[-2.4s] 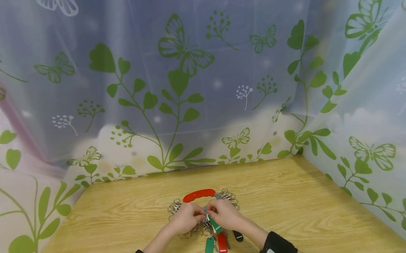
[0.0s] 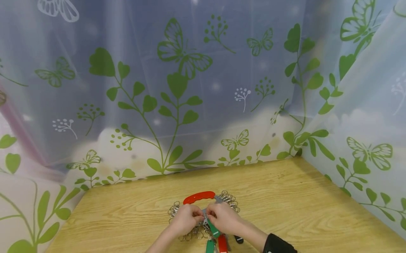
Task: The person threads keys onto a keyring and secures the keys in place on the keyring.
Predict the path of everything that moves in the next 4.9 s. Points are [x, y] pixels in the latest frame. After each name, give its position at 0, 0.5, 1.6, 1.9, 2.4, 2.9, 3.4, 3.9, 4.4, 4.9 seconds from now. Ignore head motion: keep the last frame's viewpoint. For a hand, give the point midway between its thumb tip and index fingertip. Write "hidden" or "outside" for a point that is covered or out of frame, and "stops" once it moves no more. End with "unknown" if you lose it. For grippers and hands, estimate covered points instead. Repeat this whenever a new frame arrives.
key with green tag: [214, 228] [214, 230] [212, 232] [212, 229] [212, 227] [212, 229] [211, 229] [209, 234] [202, 241] [197, 249]
left hand: [205, 214] [205, 215] [206, 217] [205, 216] [204, 216] [204, 216] [204, 219] [203, 218] [201, 223] [192, 232]
right hand: [207, 212] [206, 215] [207, 216] [207, 213] [207, 211] [205, 212] [206, 213] [204, 217] [200, 225] [194, 236]

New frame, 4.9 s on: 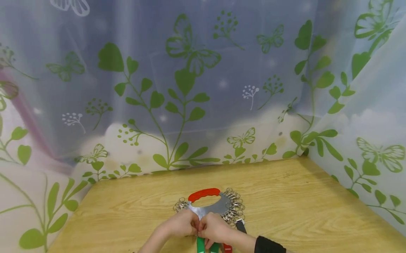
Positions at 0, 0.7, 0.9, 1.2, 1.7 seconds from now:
key with green tag: [201, 244] [215, 245] stops
left hand: [197, 228] [199, 223] [198, 214] [197, 219] [196, 215]
right hand: [199, 231] [208, 218] [220, 207] [227, 210] [228, 208]

